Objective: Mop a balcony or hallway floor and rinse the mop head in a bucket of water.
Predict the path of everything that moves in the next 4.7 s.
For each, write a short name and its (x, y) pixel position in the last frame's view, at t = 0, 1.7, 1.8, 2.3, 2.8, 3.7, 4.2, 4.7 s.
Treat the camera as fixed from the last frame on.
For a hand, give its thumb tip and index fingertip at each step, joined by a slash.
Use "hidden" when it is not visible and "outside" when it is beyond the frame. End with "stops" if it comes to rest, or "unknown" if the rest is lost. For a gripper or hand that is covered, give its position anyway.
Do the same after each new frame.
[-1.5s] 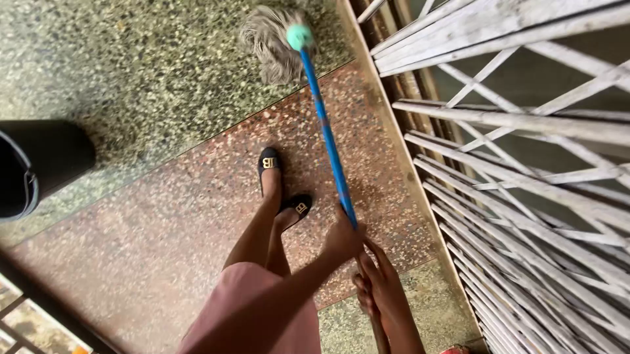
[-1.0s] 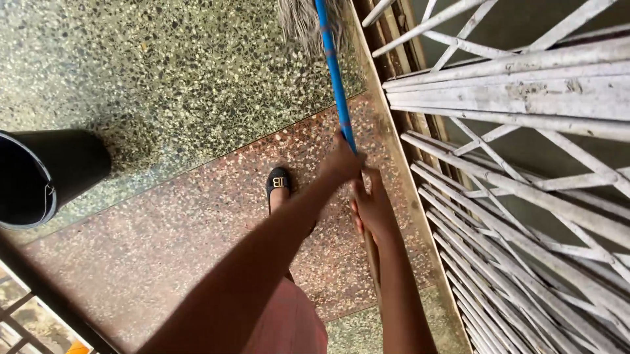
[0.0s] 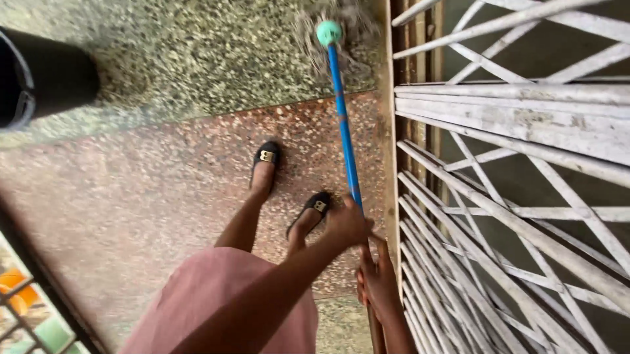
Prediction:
string mop with blue handle: (345, 136) (297, 227) (273, 221) (257, 193) (174, 247) (118, 265) (38, 205) (81, 233)
left hand: (373, 223)/(345, 195) (370, 299)/(338, 284) (344, 280)/(313, 270) (345, 248)/(315, 234) (256, 275)/(240, 269) (170, 300)/(177, 292) (107, 239)/(113, 236) (74, 283)/(97, 281)
right hand: (360, 251)/(363, 239) (364, 334)/(364, 324) (336, 321)/(339, 309) (309, 303)/(325, 287) (220, 330)/(234, 312) (162, 345)/(180, 318) (82, 290)/(102, 266) (157, 290)/(159, 266)

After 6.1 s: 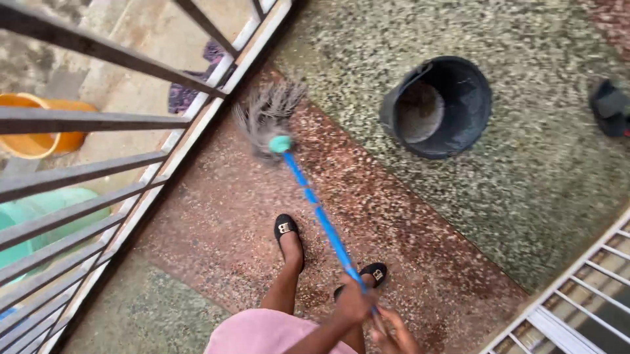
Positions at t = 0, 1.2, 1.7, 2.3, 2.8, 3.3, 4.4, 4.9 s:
string mop with blue handle: (318, 208) (330, 245) (381, 231) (306, 246) (360, 268) (268, 241) (325, 257) outside
left hand: (375, 290)/(361, 284) (381, 325)/(359, 316) (394, 263)/(378, 254) (330, 318)/(312, 305) (371, 345)/(355, 336) (287, 284)/(279, 275) (322, 303)/(302, 286) outside
right hand: (377, 331)/(381, 310) outside/(388, 350) (392, 326)/(404, 295) outside/(337, 347) outside (282, 350)/(302, 315) outside/(332, 351) outside

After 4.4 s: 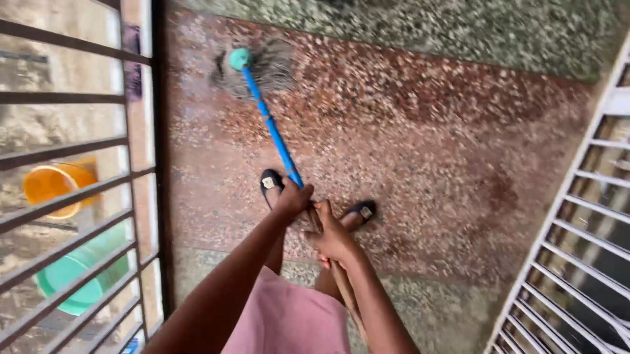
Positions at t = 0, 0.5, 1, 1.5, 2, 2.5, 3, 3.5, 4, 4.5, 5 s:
string mop with blue handle: (275, 133) (422, 202) (398, 149) (402, 215) (430, 151) (406, 189) (498, 213) (481, 180) (529, 237) (554, 160) (537, 234)
left hand: (311, 187)/(290, 184) (447, 286)/(413, 262) (404, 186)/(382, 179) (447, 309)/(432, 302) (455, 218)/(423, 203) (445, 267)/(425, 251) (521, 296)/(485, 271) (487, 236)/(454, 221) (569, 334)/(533, 308) (546, 211)/(507, 189) (572, 324)/(534, 296)
right hand: (305, 236)/(316, 209) (442, 328)/(450, 312) (422, 228)/(427, 214) (460, 344)/(455, 326) (456, 254)/(466, 241) (457, 302)/(456, 291) (538, 330)/(535, 322) (522, 274)/(522, 256) outside/(563, 353) (579, 244)/(578, 238) (601, 351)/(585, 339)

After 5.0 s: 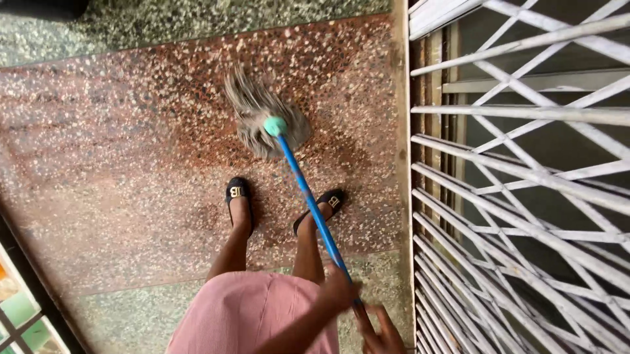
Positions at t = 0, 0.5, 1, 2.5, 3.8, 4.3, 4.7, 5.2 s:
string mop with blue handle: (308, 197) (375, 132) (365, 136) (397, 174) (358, 179) (408, 214) (329, 230) (381, 199)
left hand: (361, 281)/(328, 261) (404, 199)/(371, 179) (407, 232)/(371, 204) (449, 271)/(409, 243) (406, 250)/(379, 238) (467, 307)/(426, 279) (385, 299)/(358, 284) (422, 264)/(399, 242)
right hand: (353, 307)/(356, 296) (403, 233)/(407, 224) (402, 259)/(403, 250) (441, 300)/(442, 287) (409, 285)/(406, 275) (451, 334)/(455, 328) (374, 338)/(376, 325) (411, 299)/(417, 284)

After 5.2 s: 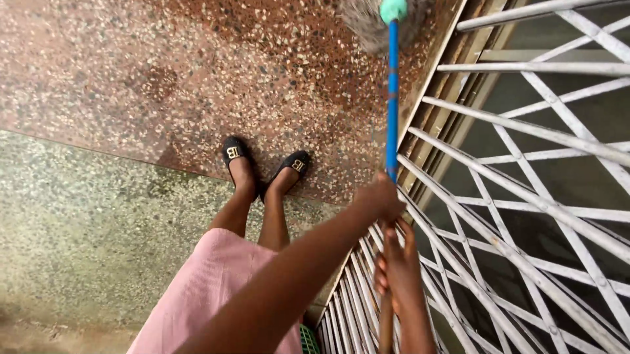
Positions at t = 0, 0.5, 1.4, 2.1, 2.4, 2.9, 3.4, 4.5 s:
string mop with blue handle: (392, 118) (311, 178) (321, 177) (224, 55) (233, 135) (61, 56) (169, 113) (45, 45)
left hand: (399, 209)/(382, 181) (356, 271)/(329, 257) (371, 277)/(342, 262) (294, 144)/(275, 138) (297, 225)/(275, 218) (157, 144)/(155, 147) (169, 192)/(173, 192) (101, 95)/(112, 105)

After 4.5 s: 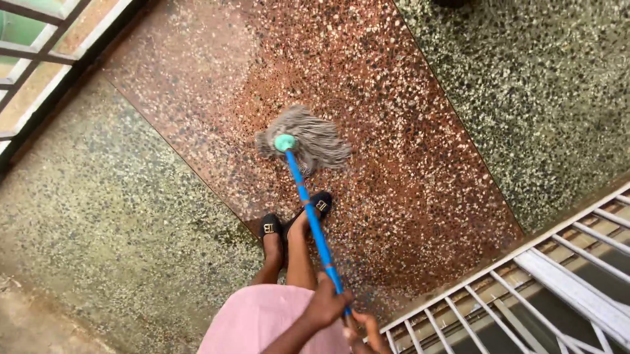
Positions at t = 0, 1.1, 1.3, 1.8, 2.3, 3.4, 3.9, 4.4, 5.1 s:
string mop with blue handle: (309, 210) (274, 160) (219, 113) (269, 12) (181, 63) outside (369, 49) outside outside
left hand: (349, 295)/(335, 285) (301, 235)/(278, 208) (263, 188)/(244, 180) (305, 112)/(284, 106) (216, 141)/(208, 130) (349, 2)/(333, 5) outside outside outside
right hand: (344, 333)/(348, 314) (311, 290)/(314, 281) (255, 232)/(258, 224) (261, 108)/(270, 113) (213, 178)/(222, 165) outside (363, 188)/(368, 186) outside outside

